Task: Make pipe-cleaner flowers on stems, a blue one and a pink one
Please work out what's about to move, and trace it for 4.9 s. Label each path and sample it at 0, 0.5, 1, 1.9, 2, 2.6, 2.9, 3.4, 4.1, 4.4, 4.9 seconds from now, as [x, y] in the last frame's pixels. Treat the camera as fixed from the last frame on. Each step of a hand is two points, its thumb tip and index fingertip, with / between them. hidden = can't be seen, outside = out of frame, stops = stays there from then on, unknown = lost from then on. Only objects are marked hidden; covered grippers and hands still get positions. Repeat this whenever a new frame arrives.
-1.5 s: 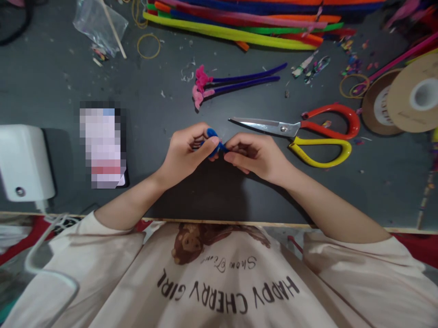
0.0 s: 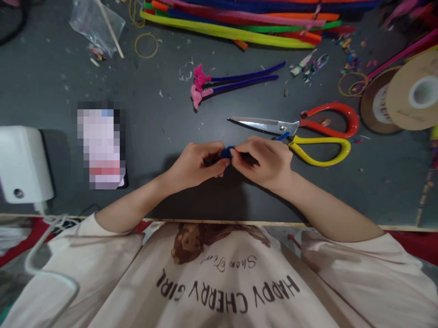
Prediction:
blue pipe cleaner flower: [226, 153] [225, 143] [224, 143] [221, 154] [221, 154] [217, 156] [218, 151] [222, 146] [225, 147] [225, 151] [222, 148]
left hand: [229, 162]/[220, 168] [225, 142]/[214, 152] [229, 143]/[214, 156] [225, 144]/[216, 159] [224, 145]/[216, 160] [219, 140]/[211, 153] [215, 135]/[209, 149] [230, 142]/[219, 157] [227, 151]/[218, 161] [229, 156]/[220, 164] [226, 151]/[215, 160]
right hand: [233, 150]/[237, 162] [229, 139]/[236, 147] [228, 144]/[228, 135] [226, 159]/[226, 154] [227, 158]/[226, 155] [225, 159]/[224, 159] [230, 150]/[226, 151] [232, 143]/[228, 143] [221, 155]/[228, 152] [225, 157]/[227, 156] [223, 159]/[222, 153]

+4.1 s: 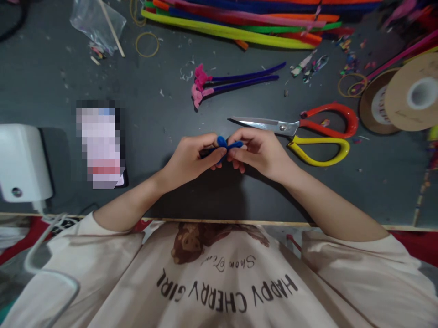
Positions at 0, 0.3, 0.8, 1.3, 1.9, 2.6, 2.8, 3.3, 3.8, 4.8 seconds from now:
blue pipe cleaner flower: [226, 147] [226, 150] [223, 147] [224, 148] [221, 142] [224, 150] [225, 147] [224, 144] [229, 144] [222, 158]
left hand: [227, 150]/[219, 161] [229, 156]/[220, 163] [227, 150]/[216, 159] [222, 155]/[214, 163] [220, 147]/[212, 158] [230, 156]/[218, 164] [237, 151]/[220, 161] [229, 139]/[217, 154] [226, 142]/[216, 154] [217, 146]/[209, 160]
right hand: [221, 154]/[228, 152] [225, 157]/[228, 155] [224, 158]/[223, 153] [224, 155]/[226, 153] [228, 142]/[229, 150] [233, 147]/[234, 156] [233, 140]/[236, 150] [223, 149]/[230, 153] [225, 143]/[241, 150] [216, 164]/[233, 166]

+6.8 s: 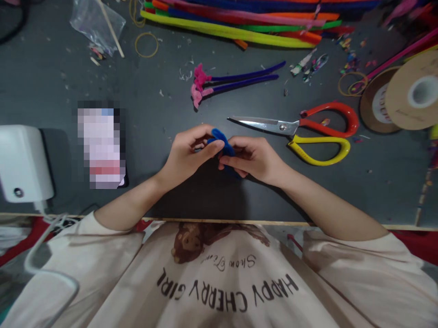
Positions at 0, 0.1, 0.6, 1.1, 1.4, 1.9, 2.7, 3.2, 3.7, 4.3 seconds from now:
blue pipe cleaner flower: [223, 144] [223, 144] [222, 150] [221, 148] [223, 152] [227, 152] [224, 146] [220, 141] [224, 145] [224, 151]
left hand: [230, 143]/[222, 147] [230, 143]/[221, 149] [218, 151]/[214, 156] [229, 143]/[217, 159] [227, 152]/[219, 164] [230, 155]/[222, 168] [223, 141]/[217, 154] [214, 134]/[211, 147] [225, 139]/[214, 153] [228, 141]/[217, 156]
right hand: [218, 161]/[223, 161] [217, 161]/[222, 162] [232, 147]/[230, 153] [232, 146]/[230, 146] [232, 144]/[239, 149] [233, 146]/[234, 151] [236, 134]/[235, 144] [229, 143]/[231, 145] [225, 148]/[233, 144] [226, 158]/[228, 147]

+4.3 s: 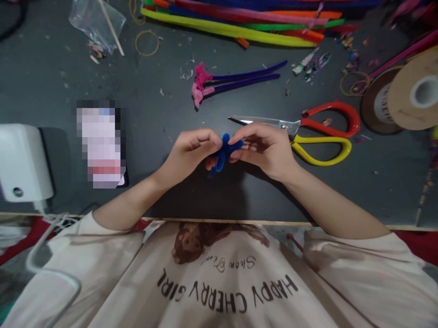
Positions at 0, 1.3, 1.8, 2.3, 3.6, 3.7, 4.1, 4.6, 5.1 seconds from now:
blue pipe cleaner flower: [225, 150] [226, 146] [226, 148] [225, 157] [225, 154] [226, 160] [221, 142] [221, 143] [226, 135]
left hand: [229, 141]/[218, 155] [238, 142]/[224, 156] [232, 151]/[222, 159] [236, 158]/[224, 165] [234, 154]/[224, 162] [240, 162]/[223, 169] [225, 142]/[214, 154] [221, 145]/[213, 156] [229, 142]/[217, 151]
right hand: [227, 158]/[229, 146] [230, 147]/[231, 147] [223, 155]/[230, 152] [233, 158]/[223, 164] [235, 156]/[225, 160] [235, 166]/[223, 172] [225, 144]/[230, 151] [232, 145]/[229, 151] [237, 131]/[242, 139]

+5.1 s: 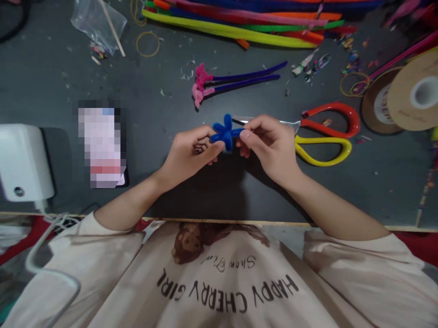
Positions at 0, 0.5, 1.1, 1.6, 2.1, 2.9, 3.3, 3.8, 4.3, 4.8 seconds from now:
blue pipe cleaner flower: [227, 135] [224, 142] [222, 145] [228, 138] [231, 141] [235, 142] [236, 147] [225, 150] [226, 145] [224, 143]
left hand: [229, 142]/[217, 151] [225, 142]/[218, 151] [225, 141]/[215, 156] [221, 134]/[213, 151] [224, 149]/[217, 159] [218, 134]/[211, 145] [225, 149]/[225, 155] [219, 143]/[210, 157] [219, 136]/[207, 154] [230, 144]/[222, 143]
right hand: [237, 131]/[242, 140] [219, 154]/[230, 157] [230, 148]/[231, 157] [229, 141]/[235, 147] [225, 143]/[236, 149] [236, 139]/[240, 147] [234, 148]/[236, 153] [220, 157]/[229, 159] [222, 148]/[231, 149] [228, 144]/[233, 146]

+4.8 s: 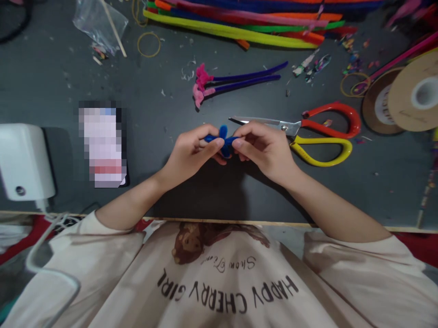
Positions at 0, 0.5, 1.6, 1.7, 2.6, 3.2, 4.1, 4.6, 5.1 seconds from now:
blue pipe cleaner flower: [224, 143] [223, 143] [228, 151] [228, 151] [228, 144] [230, 139] [224, 142] [223, 144] [223, 148]
left hand: [231, 144]/[222, 143] [229, 142]/[219, 146] [230, 154]/[226, 158] [231, 152]/[226, 158] [225, 141]/[216, 155] [223, 145]/[215, 160] [216, 129]/[207, 149] [234, 143]/[221, 147] [234, 146]/[218, 155]

